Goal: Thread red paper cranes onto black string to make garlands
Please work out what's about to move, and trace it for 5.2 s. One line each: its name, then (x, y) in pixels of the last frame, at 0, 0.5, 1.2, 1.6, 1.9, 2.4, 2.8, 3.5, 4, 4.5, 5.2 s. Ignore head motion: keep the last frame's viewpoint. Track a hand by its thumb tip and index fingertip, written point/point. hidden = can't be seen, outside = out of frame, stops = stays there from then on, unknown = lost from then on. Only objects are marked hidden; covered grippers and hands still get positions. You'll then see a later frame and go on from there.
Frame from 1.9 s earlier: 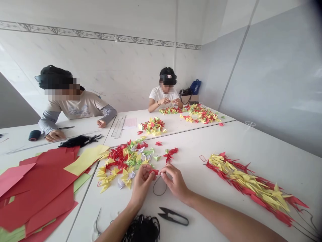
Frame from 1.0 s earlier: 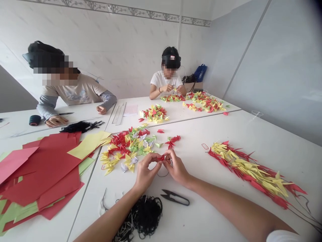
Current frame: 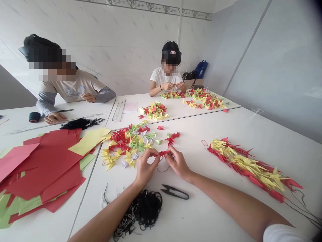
red paper crane: (164, 153) (164, 152) (158, 153) (155, 151) (152, 150) (153, 151) (155, 152) (159, 153) (164, 157) (162, 159) (159, 158)
left hand: (158, 155)/(158, 156) (160, 156)/(160, 155) (157, 152)/(158, 154) (153, 150)/(153, 152) (152, 149)/(152, 151) (153, 150)/(153, 151) (155, 151)/(154, 152) (157, 155)/(157, 153) (159, 156)/(159, 158) (158, 158)/(159, 160) (136, 150)/(137, 155)
right hand: (165, 154)/(168, 158) (166, 153)/(168, 157) (163, 157)/(163, 156) (165, 153)/(165, 157) (162, 156)/(162, 160) (163, 156)/(162, 160) (163, 156)/(161, 159) (164, 154)/(161, 152) (162, 159)/(159, 156) (162, 161)/(158, 160) (164, 161)/(156, 159)

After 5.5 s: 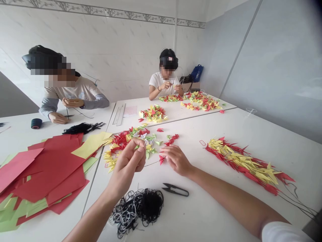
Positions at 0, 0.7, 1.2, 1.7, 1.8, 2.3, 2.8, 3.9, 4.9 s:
red paper crane: (162, 159) (163, 153) (160, 156) (162, 157) (162, 157) (160, 157) hidden (167, 145) (167, 145)
red paper crane: hidden hidden hidden hidden hidden hidden hidden (114, 146) (158, 156)
black string with red cranes: (169, 145) (168, 147) (167, 149) (166, 150) (166, 150) (165, 152) (166, 147) (166, 148) (169, 143)
left hand: (142, 147)/(144, 151) (153, 178)/(164, 169) (149, 180)/(162, 174) (149, 182)/(162, 177) (149, 182)/(162, 178) (153, 176)/(157, 185) (161, 157)/(162, 164) (109, 150)/(112, 147) (155, 153)/(157, 155)
right hand: (168, 156)/(161, 155) (181, 140)/(174, 135) (184, 139)/(176, 137) (174, 143)/(166, 144) (175, 142)/(167, 143) (170, 149)/(164, 149) (164, 159)/(159, 156) (161, 161)/(158, 163) (162, 155)/(160, 157)

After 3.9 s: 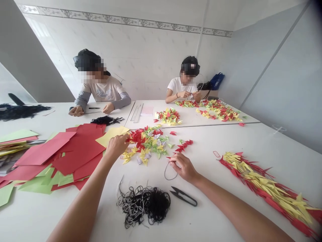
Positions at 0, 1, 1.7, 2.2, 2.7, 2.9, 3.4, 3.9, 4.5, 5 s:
red paper crane: (131, 139) (171, 157) stops
left hand: (127, 142)/(129, 140) (168, 153)/(170, 156) (171, 153)/(169, 151) (172, 154)/(172, 156) stops
right hand: (173, 162)/(170, 164) (175, 156)/(172, 158) (172, 156)/(170, 156) (174, 155)/(173, 156) (174, 156)/(173, 156) (175, 155)/(173, 156) (175, 154)/(172, 155) (174, 154)/(173, 156) stops

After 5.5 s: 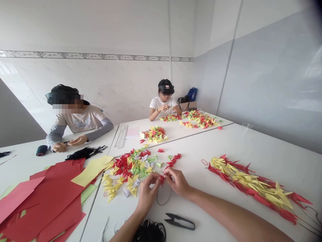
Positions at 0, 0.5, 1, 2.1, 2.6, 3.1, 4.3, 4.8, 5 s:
red paper crane: (170, 164) (170, 164) (170, 164) (170, 164) (170, 164) (170, 164) hidden (169, 179) (170, 178)
red paper crane: (162, 179) (162, 179) (162, 179) (162, 179) (162, 180) (161, 180) (157, 156) (154, 157) (154, 158)
black string with red cranes: (172, 163) (172, 163) (171, 163) (172, 163) (172, 161) (172, 162) (169, 163) (166, 170) (167, 170)
left hand: (161, 177)/(161, 181) (161, 176)/(161, 181) (161, 177)/(161, 181) (161, 176)/(161, 180) (160, 156)/(161, 159) (148, 156)/(150, 159) (151, 156)/(152, 157) (147, 155)/(146, 155) (148, 155)/(147, 156)
right hand: (164, 176)/(165, 178) (165, 176)/(165, 178) (164, 176)/(165, 178) (165, 176)/(164, 178) (167, 172)/(166, 176) (166, 174)/(166, 177) (160, 159)/(163, 162) (162, 155)/(165, 163) (162, 155)/(165, 163)

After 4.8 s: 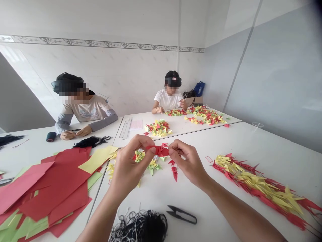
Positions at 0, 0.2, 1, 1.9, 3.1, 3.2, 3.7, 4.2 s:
red paper crane: (160, 151) (160, 151) (161, 148) (152, 145) (162, 148) (164, 150) (165, 152) (158, 175)
black string with red cranes: (173, 165) (173, 165) (173, 167) (173, 162) (174, 165) (174, 165) (174, 160) (161, 171)
left hand: (153, 148)/(152, 148) (154, 148)/(153, 150) (155, 148)/(158, 145) (154, 145)/(151, 146) (156, 150)/(156, 152) (156, 151)/(156, 152) (144, 146)/(142, 152) (129, 137)/(127, 141)
right hand: (168, 149)/(171, 157) (169, 149)/(171, 158) (167, 152)/(170, 160) (176, 150)/(171, 154) (169, 153)/(168, 153) (167, 155)/(167, 148) (163, 156)/(161, 155) (165, 168)/(155, 170)

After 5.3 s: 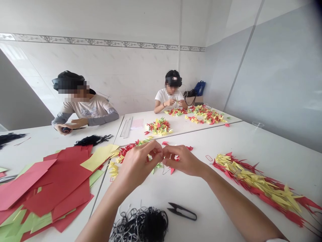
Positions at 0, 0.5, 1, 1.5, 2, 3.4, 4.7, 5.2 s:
red paper crane: hidden (173, 168) (180, 167) (176, 173) stops
red paper crane: hidden hidden hidden hidden hidden (130, 153) (134, 144) (152, 141)
black string with red cranes: (170, 166) (174, 162) (178, 162) (181, 163) (181, 163) (181, 164) (167, 177) (175, 166)
left hand: (159, 154)/(159, 157) (134, 147)/(134, 149) (129, 159)/(129, 160) unknown
right hand: (162, 160)/(161, 161) (170, 149)/(165, 154) (174, 154)/(171, 158) (145, 238)/outside outside (144, 234)/outside (161, 164)/(157, 165) (170, 152)/(164, 155)

